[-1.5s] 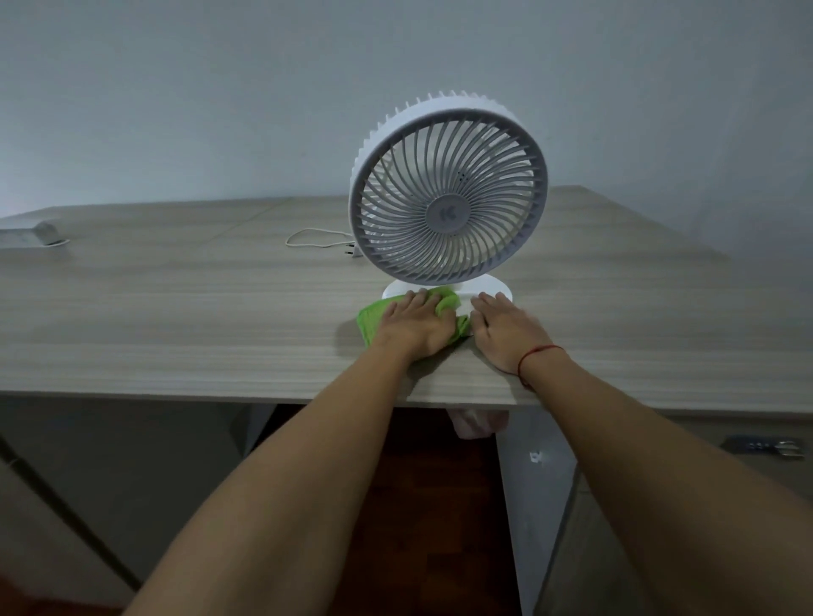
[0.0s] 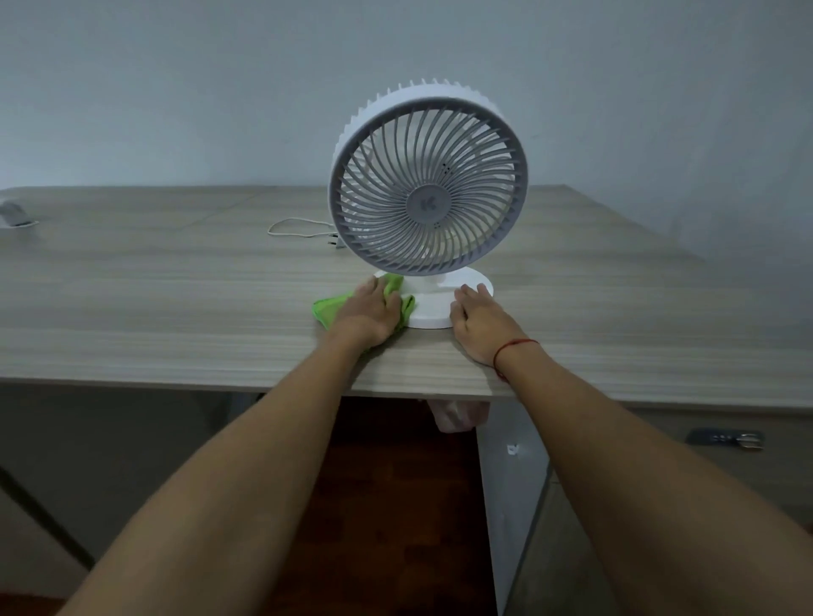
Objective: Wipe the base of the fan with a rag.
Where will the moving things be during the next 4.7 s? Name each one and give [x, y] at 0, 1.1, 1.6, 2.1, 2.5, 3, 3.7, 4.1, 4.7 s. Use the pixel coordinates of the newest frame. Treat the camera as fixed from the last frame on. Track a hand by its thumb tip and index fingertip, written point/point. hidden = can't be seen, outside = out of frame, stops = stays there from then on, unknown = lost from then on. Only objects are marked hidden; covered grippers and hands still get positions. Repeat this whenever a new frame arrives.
green rag: [363, 309] [398, 312] [349, 300] [415, 310] [374, 302] [421, 306] [427, 313] [438, 320] [406, 309]
left hand: [394, 290]/[383, 278] [440, 309]/[436, 287] [370, 279]/[362, 281] [455, 305]/[453, 287] [399, 280]/[388, 279] [466, 295]/[466, 283] [407, 296]/[369, 300] [407, 301]/[382, 298] [372, 281]/[373, 297]
right hand: [460, 306]/[463, 312] [447, 307]/[444, 294] [451, 306]/[446, 294] [469, 306]/[470, 305] [474, 305]/[472, 297] [480, 308]/[471, 289] [445, 293]/[467, 303] [444, 309]/[464, 314] [402, 310]/[407, 298]

